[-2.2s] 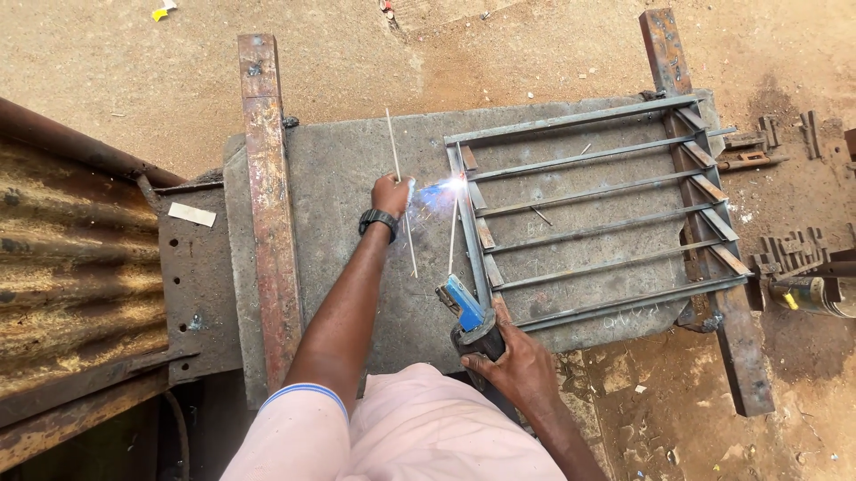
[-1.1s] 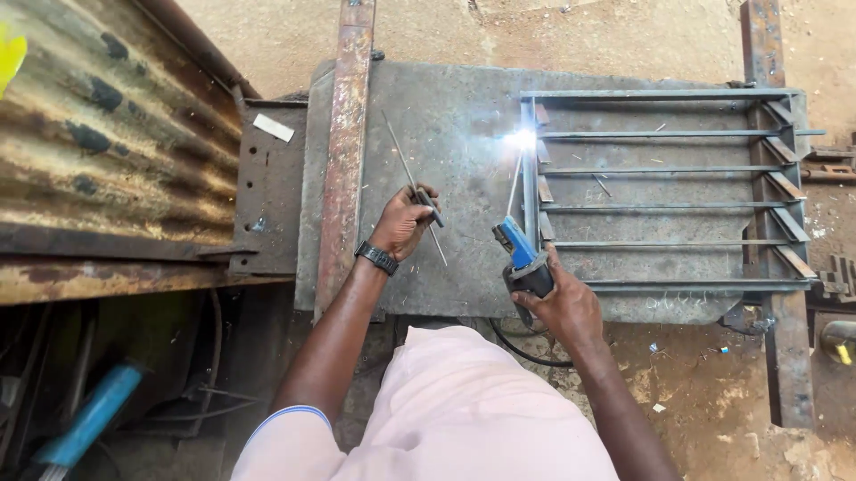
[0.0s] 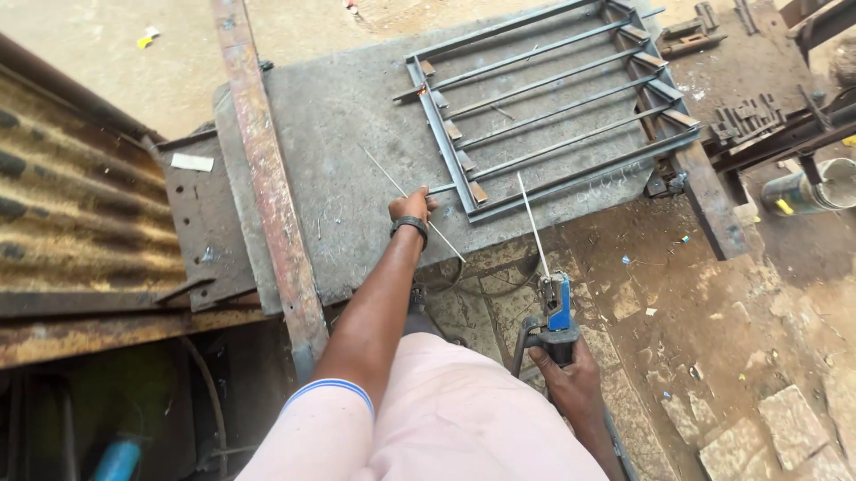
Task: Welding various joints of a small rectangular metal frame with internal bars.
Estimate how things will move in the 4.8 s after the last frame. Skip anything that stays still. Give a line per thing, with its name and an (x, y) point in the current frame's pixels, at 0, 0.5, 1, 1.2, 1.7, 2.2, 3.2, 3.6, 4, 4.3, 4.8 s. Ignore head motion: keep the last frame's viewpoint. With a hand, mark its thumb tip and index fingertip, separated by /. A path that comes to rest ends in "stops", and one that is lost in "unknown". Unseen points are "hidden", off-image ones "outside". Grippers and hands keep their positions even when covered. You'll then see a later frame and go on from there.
blue and black electrode holder: (558, 323) (519, 312) (492, 302) (490, 300) (484, 301) (477, 307) (474, 312) (475, 312) (476, 313) (476, 312) (474, 304)
left hand: (424, 188)/(422, 196) (437, 191)/(434, 200) (437, 189)/(434, 197) (437, 189)/(435, 198) (440, 188)/(432, 198) (440, 188)/(439, 196) (440, 187)/(437, 197) (441, 189)/(436, 199) (442, 188)/(437, 196) (442, 187)/(437, 198) (429, 192)/(428, 204)
right hand: (531, 353)/(547, 333) (497, 346)/(524, 309) (483, 335)/(517, 291) (481, 334)/(516, 288) (477, 333)/(511, 288) (477, 338)/(505, 290) (488, 348)/(496, 293) (487, 348)/(497, 293) (486, 346)/(500, 294) (483, 344)/(499, 295) (472, 338)/(496, 290)

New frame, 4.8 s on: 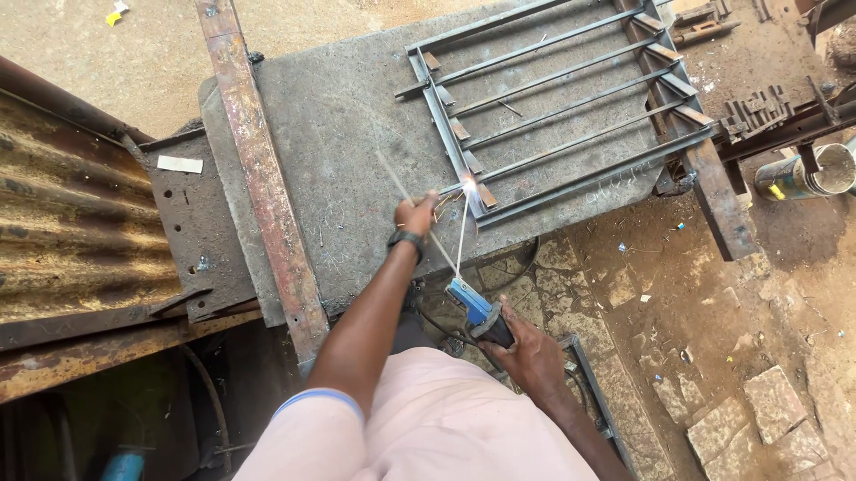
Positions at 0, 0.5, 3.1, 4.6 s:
blue and black electrode holder: (483, 314) (477, 313) (527, 347) outside
spare welding rod: (417, 211) (325, 273) outside (242, 434)
left hand: (431, 192)/(430, 204) (334, 263)/(333, 259) outside (286, 425)/(288, 431)
right hand: (483, 350)/(505, 299) (482, 348)/(501, 296) (518, 379)/(539, 331) outside

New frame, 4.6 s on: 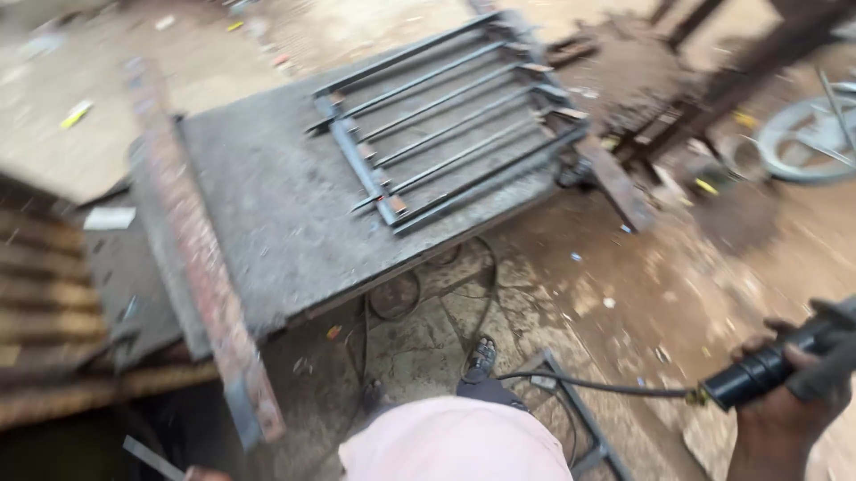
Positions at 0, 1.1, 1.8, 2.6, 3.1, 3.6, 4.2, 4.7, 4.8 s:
blue and black electrode holder: (800, 350) (520, 167) (512, 152) (506, 151) (505, 148) (493, 138) (475, 143) stops
spare welding rod: (158, 461) outside outside (374, 451) (390, 456) (355, 345) (390, 122) (400, 124) (401, 121)
left hand: (207, 449)/(212, 457) (365, 478)/outside (398, 468)/outside (386, 440)/(386, 458) (402, 446)/(401, 470) (342, 330)/(358, 325) (379, 110)/(403, 110) (385, 108)/(407, 111) (386, 104)/(409, 118)
right hand: (784, 356)/(810, 324) (516, 171)/(515, 168) (516, 162)/(509, 150) (516, 167)/(502, 145) (513, 155)/(500, 143) (494, 153)/(492, 138) (476, 162)/(474, 148) stops

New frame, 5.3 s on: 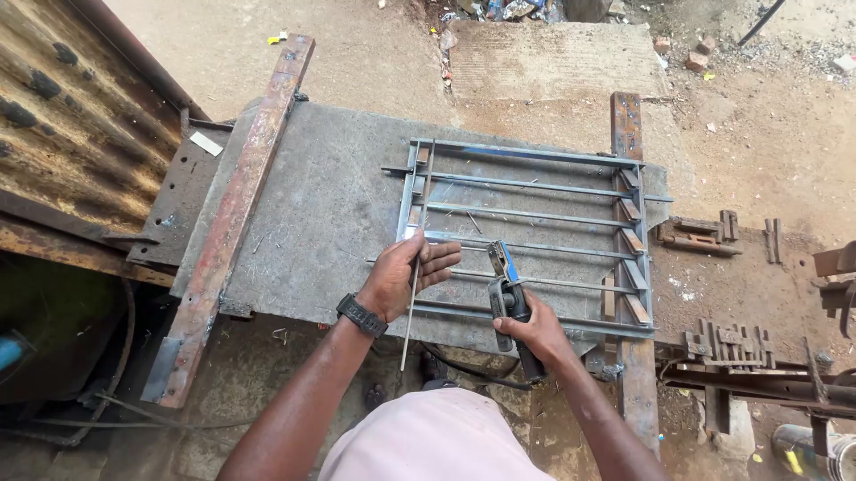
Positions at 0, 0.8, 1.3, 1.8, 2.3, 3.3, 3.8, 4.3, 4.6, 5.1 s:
blue and black electrode holder: (512, 299) (508, 293) (521, 273) (489, 256) (492, 255) (498, 258) (495, 259) (499, 255) (496, 250) (490, 215)
spare welding rod: (417, 255) (409, 260) (334, 208) (402, 219) (404, 220) (411, 224) (412, 227) (408, 223) (398, 216) (382, 223)
left hand: (415, 229)/(428, 250) (404, 234)/(414, 259) (323, 194)/(346, 210) (397, 201)/(409, 224) (397, 196)/(409, 220) (405, 191)/(416, 212) (408, 193)/(417, 215) (402, 195)/(414, 217) (390, 192)/(409, 207) (352, 180)/(377, 193)
right hand: (497, 326)/(506, 304) (500, 313)/(506, 303) (509, 288)/(515, 284) (472, 280)/(488, 268) (473, 283)/(491, 265) (479, 285)/(498, 263) (478, 286)/(492, 262) (488, 274)/(494, 270) (485, 267)/(490, 263) (473, 231)/(484, 229)

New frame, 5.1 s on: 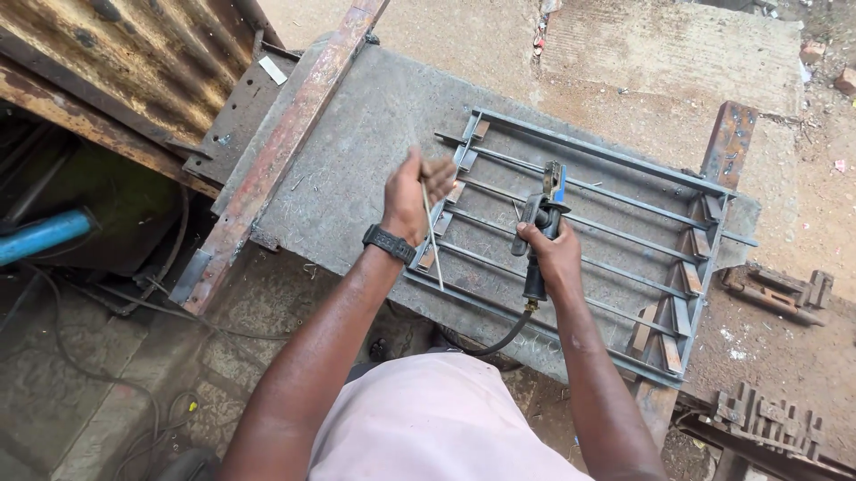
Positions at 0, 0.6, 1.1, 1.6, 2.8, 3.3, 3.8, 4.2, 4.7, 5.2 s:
blue and black electrode holder: (544, 215) (537, 213) (543, 214) (542, 216) (559, 205) (549, 167) stops
spare welding rod: (427, 200) (456, 177) (454, 181) (455, 175) (435, 190) (463, 155) (480, 149) stops
left hand: (405, 149)/(428, 168) (451, 156)/(459, 188) (449, 157)/(458, 189) (450, 154)/(458, 185) (429, 143)/(443, 170) (453, 133)/(466, 167) (473, 127)/(490, 157) (472, 127)/(496, 148) (470, 122)/(486, 155) (471, 122)/(481, 157)
right hand: (521, 229)/(534, 228) (512, 231)/(527, 230) (522, 232)/(534, 229) (519, 233)/(533, 231) (533, 224)/(547, 221) (522, 188)/(541, 182) stops

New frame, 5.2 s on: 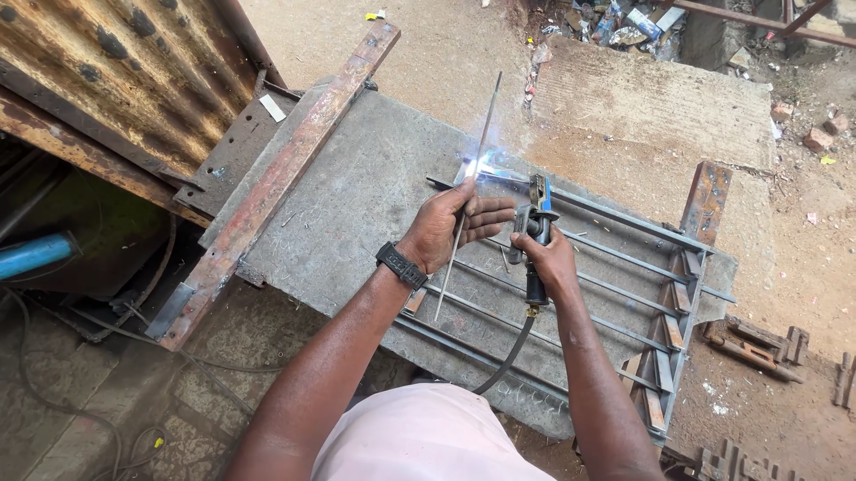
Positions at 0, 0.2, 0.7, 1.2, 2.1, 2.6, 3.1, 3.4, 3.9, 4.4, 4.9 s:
blue and black electrode holder: (538, 223) (539, 223) (541, 225) (602, 311) (583, 467) outside outside outside outside stops
spare welding rod: (468, 198) (467, 196) (469, 198) (366, 205) (597, 397) (678, 471) (680, 468) (677, 466) (686, 479) (686, 480) (699, 478)
left hand: (463, 176)/(470, 210) (462, 175)/(470, 210) (462, 176)/(469, 210) (356, 171)/(380, 188) (617, 361)/(608, 395) (701, 450)/outside (716, 445)/(686, 477) (720, 443)/(683, 469) (731, 458)/outside stops
right hand: (515, 239)/(528, 236) (518, 237)/(529, 238) (522, 235)/(531, 237) (587, 309)/(588, 309) outside outside outside outside outside stops

